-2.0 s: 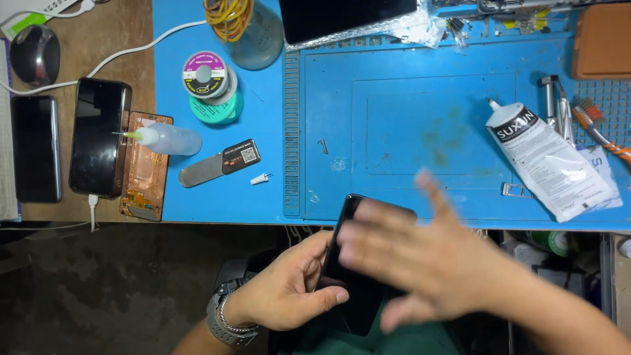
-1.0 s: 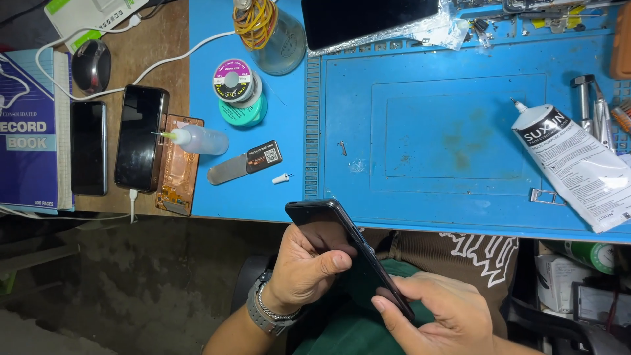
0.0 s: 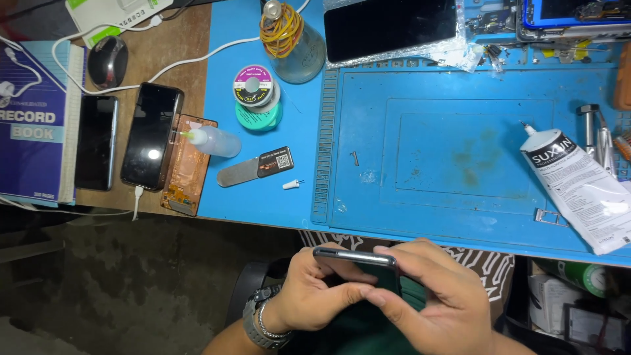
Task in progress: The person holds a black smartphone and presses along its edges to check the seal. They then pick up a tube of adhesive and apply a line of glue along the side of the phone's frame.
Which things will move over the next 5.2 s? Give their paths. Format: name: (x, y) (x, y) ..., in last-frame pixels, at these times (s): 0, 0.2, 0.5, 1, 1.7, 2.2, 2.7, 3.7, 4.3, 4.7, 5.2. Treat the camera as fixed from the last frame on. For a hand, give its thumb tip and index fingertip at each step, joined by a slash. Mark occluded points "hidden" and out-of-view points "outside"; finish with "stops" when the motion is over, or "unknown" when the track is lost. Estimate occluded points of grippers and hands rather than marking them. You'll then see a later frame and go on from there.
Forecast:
black smartphone: (360, 271) (356, 276) (354, 286) (348, 282) (392, 212) (427, 199) (424, 198) (424, 198) (424, 198) (424, 198) (435, 195)
clear squeeze bottle with needle tip: (213, 141) (213, 141) (213, 141) (213, 141) (213, 141) (213, 141) (213, 141) (180, 176) (210, 131) (225, 141) (225, 141)
left hand: (372, 288)/(371, 278) (371, 301)/(370, 282) (335, 302)/(352, 279) (330, 294)/(347, 281) (367, 154)/(363, 176) (398, 218)/(399, 225) (215, 171)/(166, 145) (138, 170)/(159, 155) (233, 140)/(207, 121) (254, 207)/(224, 189) (447, 221)/(466, 193)
right hand: (370, 291)/(381, 250) (374, 288)/(374, 261) (376, 297)/(371, 271) (372, 289)/(366, 266) (416, 269)/(420, 244) (438, 259)/(434, 248) (356, 313)/(338, 273) (267, 226)/(243, 176) (282, 309)/(264, 276) (402, 310)/(400, 282) (481, 262)/(475, 187)

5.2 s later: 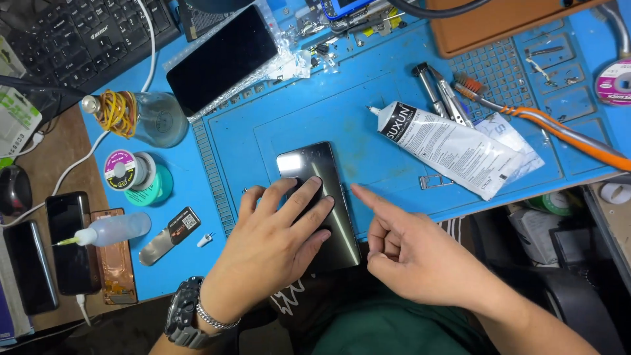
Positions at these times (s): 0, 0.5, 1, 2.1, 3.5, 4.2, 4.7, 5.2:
black smartphone: (319, 207) (319, 205) (319, 206) (301, 220) (303, 222) (289, 222) stops
left hand: (325, 233)/(329, 201) (327, 233)/(328, 200) (328, 232)/(330, 200) (266, 278)/(256, 261) (287, 271)/(295, 269) (292, 286)/(285, 272) (288, 285)/(283, 272) (291, 290)/(284, 272)
right hand: (374, 259)/(349, 185) (370, 253)/(341, 189) (371, 248)/(347, 214) (379, 290)/(358, 262) (397, 267)/(412, 256) (335, 269)/(337, 257) stops

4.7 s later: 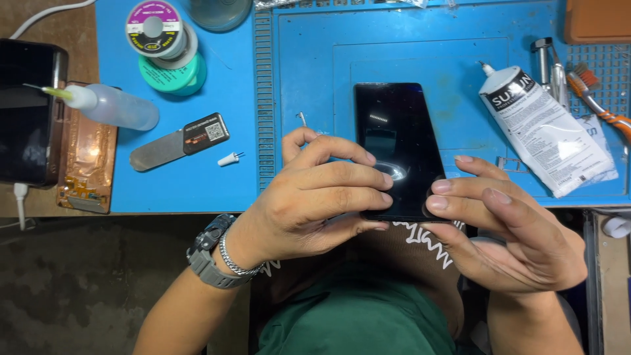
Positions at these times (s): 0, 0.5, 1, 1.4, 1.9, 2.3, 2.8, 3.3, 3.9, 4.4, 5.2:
black smartphone: (401, 150) (390, 150) (377, 153) (377, 148) (378, 144) (372, 148) (360, 153) (355, 152) (360, 150) (364, 149) (370, 154)
left hand: (387, 224)/(387, 206) (379, 231)/(380, 209) (349, 219)/(355, 216) (346, 212)/(351, 207) (353, 222)/(360, 215) (350, 223)/(349, 217) (337, 222)/(336, 215) (328, 225)/(328, 218) (332, 218)/(333, 211) (340, 213)/(347, 209) (344, 219)/(356, 208)
right hand: (428, 218)/(502, 189) (427, 222)/(491, 195) (377, 242)/(392, 245) (380, 256)/(397, 250) (392, 251)/(407, 240) (384, 248)/(399, 237) (387, 246)/(401, 235) (386, 244)/(402, 233) (378, 242)/(392, 233) (378, 241)/(391, 231) (531, 175)/(533, 156)

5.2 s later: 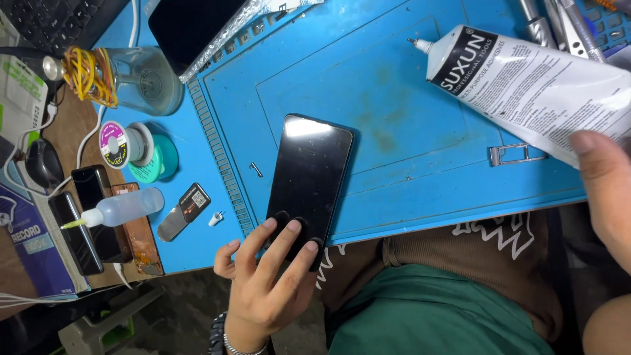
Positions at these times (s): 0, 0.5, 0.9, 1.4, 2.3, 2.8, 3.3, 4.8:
black smartphone: (309, 189) (321, 190) (320, 188) (321, 191) (307, 188) (305, 229) outside (325, 298)
white SUXUN adhesive tube: (537, 96) (501, 129) (507, 123) (493, 134) (560, 88) (535, 94) stops
left hand: (308, 260)/(315, 248) (317, 205)/(338, 156) (325, 205)/(347, 138) (329, 204)/(347, 139) (326, 201)/(270, 121) (283, 252)/(280, 219) outside (277, 259)/(293, 254)
right hand: (576, 136)/(585, 99) (501, 173)/(529, 144) (508, 166)/(532, 147) (499, 154)/(521, 136) (578, 106)/outside (377, 244)/(390, 158) outside/(347, 294) (336, 317)/(348, 173)

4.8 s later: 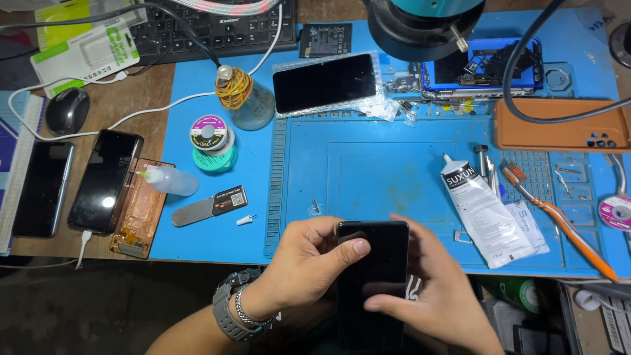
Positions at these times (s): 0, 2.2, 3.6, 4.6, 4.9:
black smartphone: (372, 284) (365, 295) (350, 289) (350, 295) (360, 250)
left hand: (364, 244)/(364, 247) (363, 324)/(359, 314) (339, 296)/(346, 276) (346, 279)/(351, 272) (376, 208)/(373, 205)

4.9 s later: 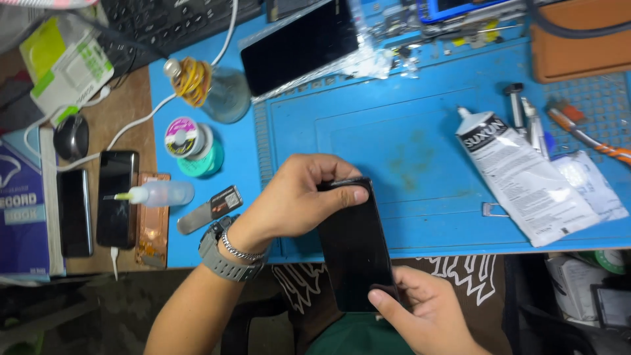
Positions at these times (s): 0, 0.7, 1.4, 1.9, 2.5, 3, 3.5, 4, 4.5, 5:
black smartphone: (355, 245) (361, 226) (366, 236) (358, 241) (345, 245) (345, 245) (373, 225) (380, 220) (378, 217) (375, 217)
white SUXUN adhesive tube: (520, 177) (520, 177) (520, 177) (528, 173) (549, 292) (558, 294) (556, 177) (543, 147) (522, 148) (502, 150)
left hand: (365, 194)/(363, 190) (383, 192)/(377, 158) (368, 215)/(382, 172) (365, 226)/(377, 183) (449, 344)/(459, 254) (465, 330)/(458, 263) (378, 209)/(386, 171) (383, 225)/(392, 165) (381, 232)/(393, 164) (372, 226)/(395, 167)
right hand: (372, 293)/(370, 294) (354, 278)/(368, 299) (454, 302)/(455, 285) (525, 218)/(560, 199) (605, 298)/(594, 270) (551, 280)/(516, 235) (516, 165)/(523, 173) (494, 140)/(501, 149) (481, 133)/(488, 140) (475, 131)/(473, 148)

